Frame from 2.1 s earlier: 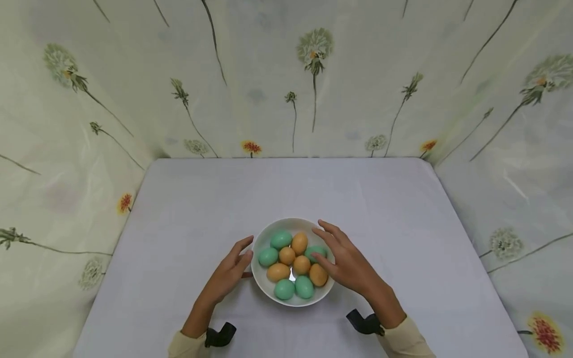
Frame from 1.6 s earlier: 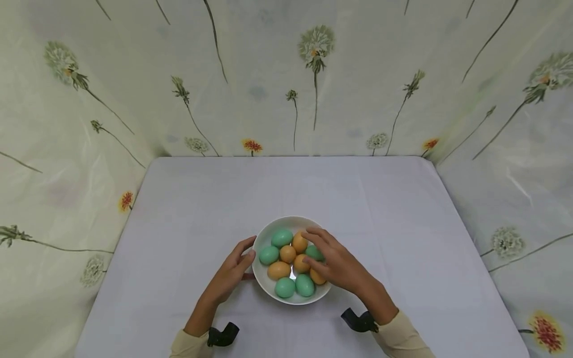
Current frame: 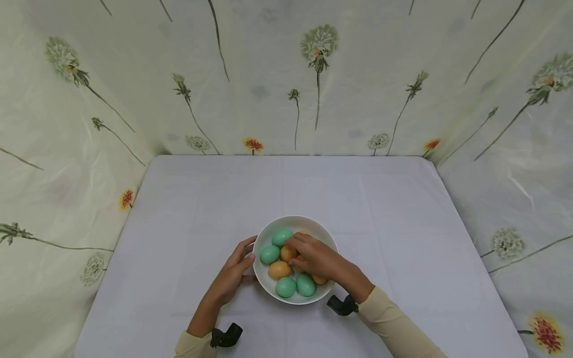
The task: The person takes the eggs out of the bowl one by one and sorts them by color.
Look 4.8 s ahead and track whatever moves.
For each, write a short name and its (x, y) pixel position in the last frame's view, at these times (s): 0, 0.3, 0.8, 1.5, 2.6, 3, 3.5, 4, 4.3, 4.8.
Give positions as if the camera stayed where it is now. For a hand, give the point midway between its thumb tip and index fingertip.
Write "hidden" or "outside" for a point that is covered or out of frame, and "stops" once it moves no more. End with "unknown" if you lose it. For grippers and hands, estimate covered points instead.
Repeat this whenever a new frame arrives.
orange egg: (288, 254) (288, 253) (288, 255) (285, 259) (286, 251) (292, 244) (315, 236) (346, 229) (362, 229) (368, 226)
right hand: (297, 252) (297, 253) (296, 255) (291, 257) (292, 249) (299, 241) (320, 235) (349, 228) (365, 226) (371, 224)

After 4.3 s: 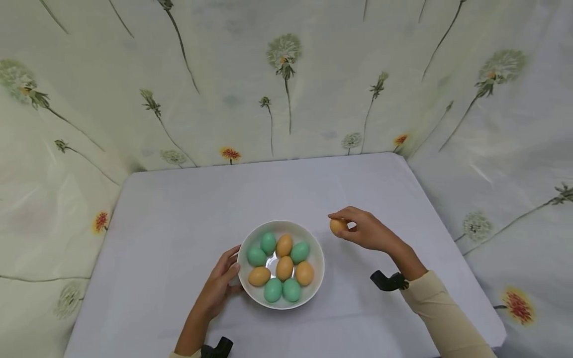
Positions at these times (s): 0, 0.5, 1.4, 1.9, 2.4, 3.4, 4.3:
right hand: (343, 224) (349, 221) (346, 219) (331, 213) (294, 231) (268, 269) (266, 276)

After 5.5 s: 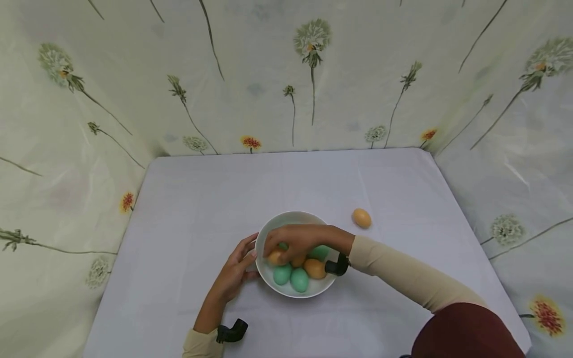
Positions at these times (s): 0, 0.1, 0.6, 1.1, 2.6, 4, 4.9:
orange egg: (278, 258) (281, 255) (306, 233) (358, 208) (378, 214) stops
right hand: (285, 257) (286, 253) (312, 233) (361, 208) (381, 209) (364, 205) (311, 241)

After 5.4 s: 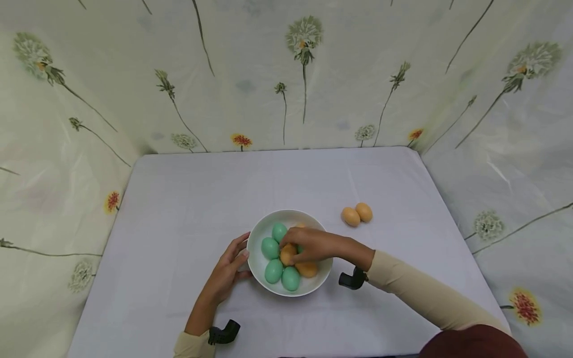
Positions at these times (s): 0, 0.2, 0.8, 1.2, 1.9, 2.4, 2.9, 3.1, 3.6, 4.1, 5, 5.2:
orange egg: (288, 255) (288, 256) (287, 257) (287, 257) (292, 256) (309, 234) (353, 207) (364, 204) (377, 202) (381, 205) (380, 211) (380, 212)
right hand: (296, 254) (295, 255) (296, 260) (295, 260) (298, 257) (314, 237) (355, 208) (366, 204) (378, 202) (381, 203) (381, 210) (381, 211)

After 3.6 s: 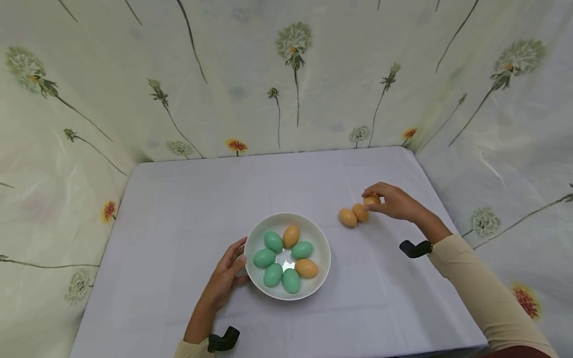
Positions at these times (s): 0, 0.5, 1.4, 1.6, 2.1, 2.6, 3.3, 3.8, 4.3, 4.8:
orange egg: (372, 202) (376, 205) (376, 212) stops
right hand: (374, 202) (377, 203) (377, 210) (377, 211) (378, 210) (381, 206) (340, 206) (311, 226) (302, 239) (295, 242)

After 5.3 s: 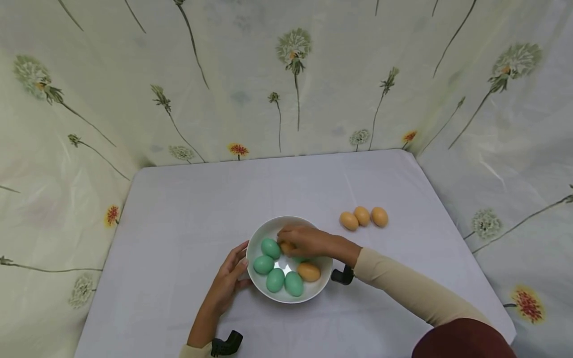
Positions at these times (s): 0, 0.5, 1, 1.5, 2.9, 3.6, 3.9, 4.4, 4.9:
orange egg: (288, 247) (287, 248) (288, 247) (290, 242) (363, 206) (386, 204) (392, 205) (397, 209) (397, 212)
right hand: (295, 246) (292, 247) (293, 248) (297, 242) (368, 207) (389, 203) (394, 204) (398, 207) (399, 211)

